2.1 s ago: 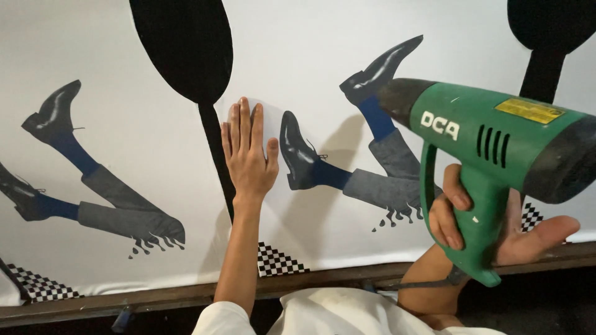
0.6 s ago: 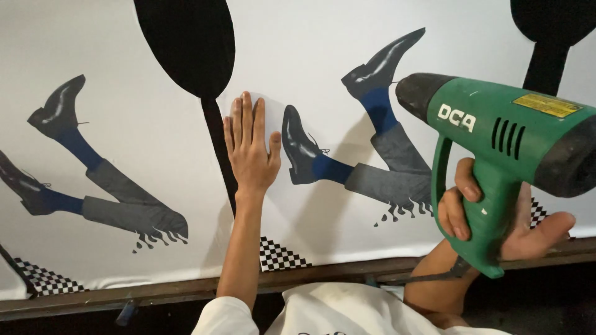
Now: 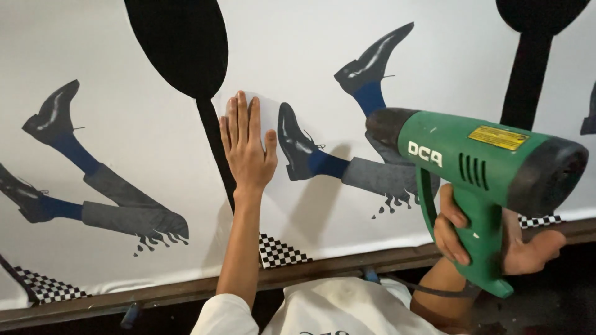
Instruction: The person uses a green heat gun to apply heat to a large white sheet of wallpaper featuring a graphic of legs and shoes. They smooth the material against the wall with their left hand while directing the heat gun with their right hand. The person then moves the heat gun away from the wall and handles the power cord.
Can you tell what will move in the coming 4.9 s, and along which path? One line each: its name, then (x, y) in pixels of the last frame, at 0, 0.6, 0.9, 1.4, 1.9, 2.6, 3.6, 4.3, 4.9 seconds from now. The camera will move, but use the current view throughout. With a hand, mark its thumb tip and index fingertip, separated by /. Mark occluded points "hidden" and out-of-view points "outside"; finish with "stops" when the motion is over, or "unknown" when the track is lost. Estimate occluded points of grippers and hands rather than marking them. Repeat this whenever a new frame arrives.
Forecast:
green DCA heat gun: (468, 183) (475, 224) (505, 207) (480, 189) (456, 160) (465, 155) (495, 164) (490, 170) (506, 160)
left hand: (271, 130)/(254, 100) (265, 124)/(248, 97) (258, 124)/(242, 96) (326, 138)/(316, 113) (322, 132)/(312, 109) (326, 129)/(316, 107) (333, 130)/(317, 106) stops
right hand: (558, 237)/(465, 159) (566, 291)/(471, 212) (588, 275)/(501, 185) (536, 235)/(512, 248) (507, 198)/(494, 214) (522, 186)/(462, 164) (551, 192)/(484, 169) (548, 201)/(480, 175) (567, 191)/(493, 166)

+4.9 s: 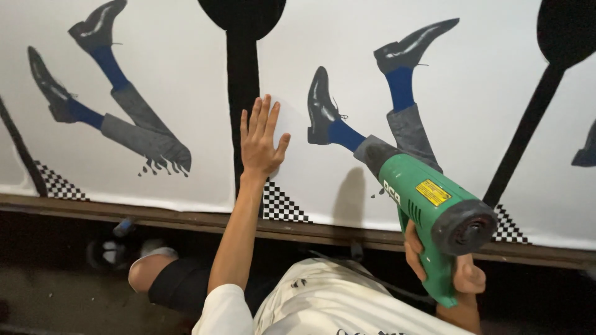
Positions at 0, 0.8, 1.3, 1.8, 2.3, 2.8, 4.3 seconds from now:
green DCA heat gun: (424, 214) (396, 191) (380, 197) (402, 173) (413, 204) (432, 203) (494, 96)
left hand: (289, 132)/(278, 103) (284, 136)/(266, 103) (285, 133)/(274, 101) (268, 125)/(268, 103) (255, 116)/(266, 128) (305, 89)/(304, 70) (300, 77)/(290, 44)
right hand: (463, 266)/(414, 216) (431, 240)/(393, 187) (413, 244)/(380, 204) (429, 226)/(392, 183) (438, 257)/(411, 218) (472, 257)/(429, 210) (513, 149)/(478, 121)

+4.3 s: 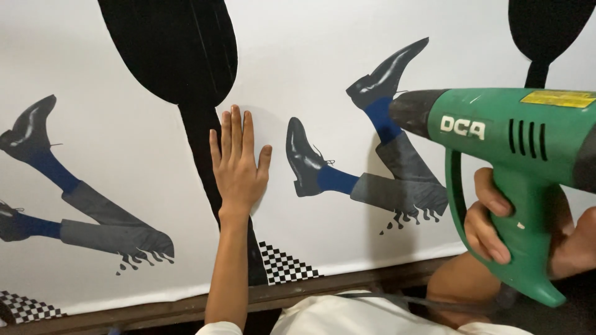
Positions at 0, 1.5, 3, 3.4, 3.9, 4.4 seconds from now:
green DCA heat gun: (512, 160) (524, 196) (508, 150) (488, 164) (482, 194) (489, 218)
right hand: (563, 232)/(499, 191) outside/(515, 204) (591, 222)/(498, 152) (521, 229)/(476, 196) (580, 256)/(491, 189) (579, 283)/(482, 204)

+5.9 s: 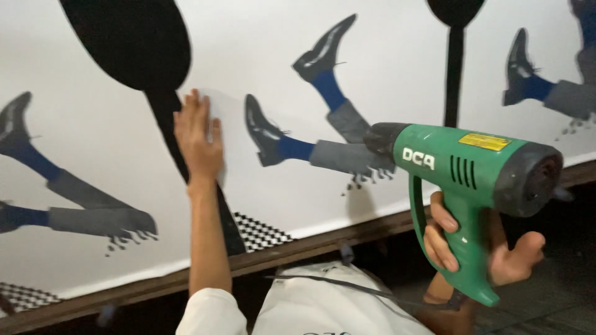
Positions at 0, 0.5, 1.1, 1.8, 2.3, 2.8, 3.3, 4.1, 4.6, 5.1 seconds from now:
green DCA heat gun: (461, 183) (496, 179) (471, 136) (442, 102) (431, 128) (431, 118) (441, 96) (464, 115) (455, 129) (455, 123)
left hand: (214, 119)/(204, 98) (288, 109)/(279, 85) (269, 129)/(257, 108) (267, 132)/(256, 111) (296, 118)/(282, 96) (297, 115)/(281, 92) stops
right hand: (538, 238)/(462, 178) (553, 239)/(503, 183) (507, 181)/(461, 156) (477, 136)/(436, 125) (466, 162)/(431, 158) (465, 154)/(428, 149) (472, 133)/(433, 116) (491, 153)/(459, 131) (486, 166)/(449, 147) (488, 158)/(452, 157)

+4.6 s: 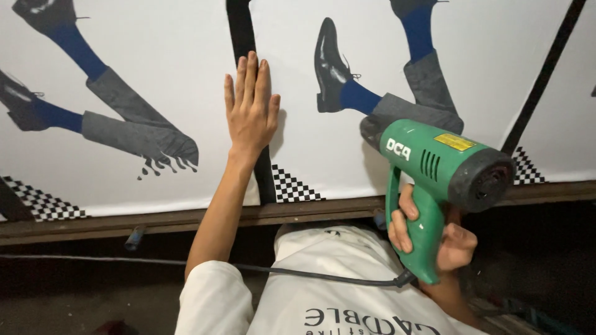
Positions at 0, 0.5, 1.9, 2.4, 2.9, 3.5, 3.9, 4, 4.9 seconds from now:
green DCA heat gun: (430, 174) (432, 168) (430, 167) (454, 152) (495, 144) (528, 74) (523, 50) (527, 52) (526, 89)
left hand: (277, 94)/(264, 61) (277, 92)/(265, 61) (276, 92)/(265, 58) (278, 92)/(262, 58) (279, 89)/(263, 57) (332, 29)/outside (333, 29)/outside (334, 30)/outside (338, 30)/outside
right hand: (446, 228)/(418, 190) (449, 224)/(416, 204) (460, 221)/(417, 207) (482, 213)/(432, 197) (508, 210)/(471, 160) (536, 146)/(495, 104) (535, 120)/(495, 74) (532, 122)/(497, 72) (531, 152)/(502, 107)

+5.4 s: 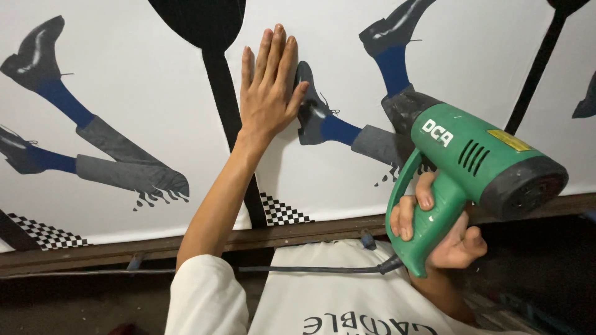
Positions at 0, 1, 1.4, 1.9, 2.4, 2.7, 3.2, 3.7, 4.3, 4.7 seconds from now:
green DCA heat gun: (464, 168) (473, 127) (484, 127) (465, 156) (458, 167) (452, 151) (479, 123) (477, 151) (453, 173) (453, 139)
left hand: (310, 81)/(293, 39) (308, 82)/(291, 37) (306, 84)/(290, 39) (308, 80)/(291, 36) (306, 83)/(289, 37) (308, 83)/(289, 36) (321, 89)/(285, 33) (312, 77)/(287, 32) (310, 74)/(288, 31) (313, 79)/(287, 32)
right hand: (473, 231)/(435, 185) (485, 201)/(448, 139) (484, 206)/(452, 152) (468, 221)/(432, 187) (468, 233)/(425, 197) (463, 221)/(421, 183) (481, 199)/(449, 140) (479, 219)/(443, 178) (461, 236)/(423, 187) (458, 207)/(423, 163)

